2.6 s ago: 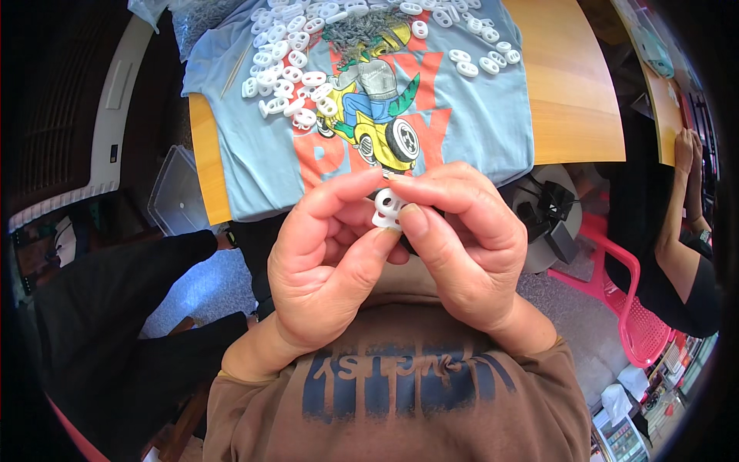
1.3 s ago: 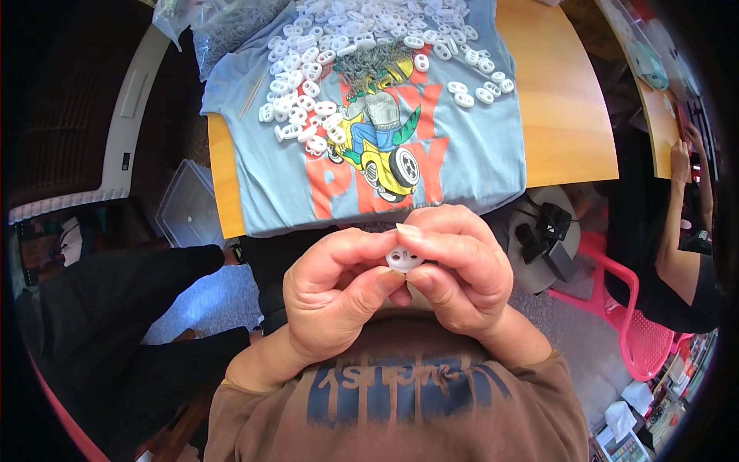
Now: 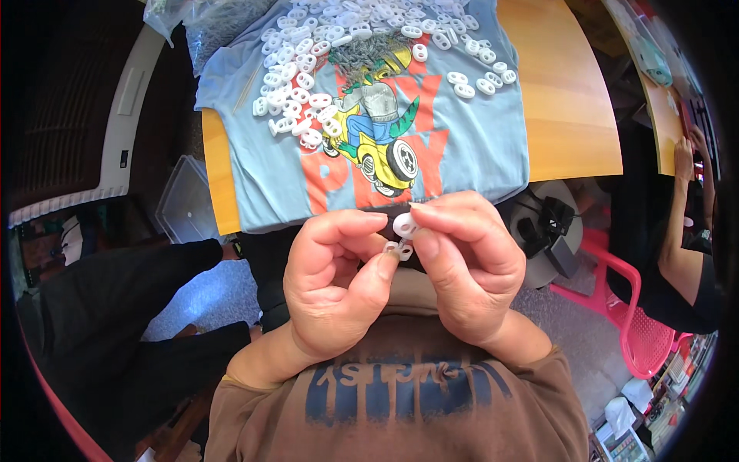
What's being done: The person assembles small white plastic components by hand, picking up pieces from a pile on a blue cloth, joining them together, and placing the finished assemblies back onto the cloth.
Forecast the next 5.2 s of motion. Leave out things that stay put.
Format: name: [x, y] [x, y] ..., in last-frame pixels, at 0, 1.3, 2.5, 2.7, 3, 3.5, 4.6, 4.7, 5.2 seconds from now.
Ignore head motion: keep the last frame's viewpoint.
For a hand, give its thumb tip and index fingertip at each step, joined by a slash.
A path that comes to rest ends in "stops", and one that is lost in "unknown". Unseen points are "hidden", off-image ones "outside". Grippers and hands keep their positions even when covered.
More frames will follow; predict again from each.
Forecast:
white plastic two-hole cord lock insert: [398, 248] [393, 264] [381, 279] [382, 279] [378, 281] [376, 269] [392, 262] [389, 264] [300, 272]
left hand: [392, 260]/[372, 215] [376, 271]/[384, 275] [369, 287]/[375, 295] [364, 288]/[372, 295] [355, 277]/[362, 284] [371, 273]/[363, 271] [377, 269]/[370, 273] [376, 269]/[367, 273] [298, 272]/[299, 285]
right hand: [413, 236]/[413, 209] [426, 236]/[407, 224] [398, 279]/[394, 275] [398, 276]/[396, 274] [394, 279]/[394, 276] [388, 274]/[394, 271] [394, 271]/[399, 267] [393, 271]/[398, 267] [405, 225]/[407, 233]

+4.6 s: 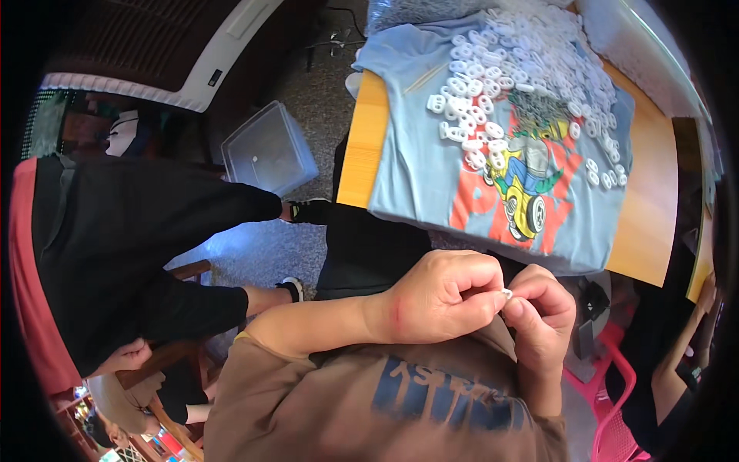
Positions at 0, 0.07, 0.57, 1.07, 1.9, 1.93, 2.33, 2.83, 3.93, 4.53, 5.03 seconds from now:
white plastic two-hole cord lock insert: [507, 293] [503, 294] [437, 275] [464, 294] [465, 301] [466, 302] [474, 307] [470, 311] [211, 171] hidden hidden
white oval plastic cord lock shell: hidden hidden [527, 280] [510, 295] hidden hidden hidden hidden [491, 287] [474, 285] [502, 282]
left hand: [496, 295]/[486, 296] [494, 295]/[483, 295] [435, 274]/[432, 286] [456, 290]/[459, 299] [457, 301]/[459, 304] [457, 301]/[459, 304] [465, 307]/[462, 307] [456, 302]/[458, 300] [220, 178]/[215, 179] [229, 159]/[231, 157] [451, 146]/[457, 137]
right hand: [505, 302]/[507, 299] [505, 301]/[505, 299] [535, 269]/[531, 275] [522, 286]/[513, 285] [484, 311]/[489, 302] [483, 310]/[488, 301] [481, 312]/[489, 303] [486, 304]/[490, 299] [501, 270]/[497, 274] [484, 270]/[481, 274] [510, 272]/[506, 274]

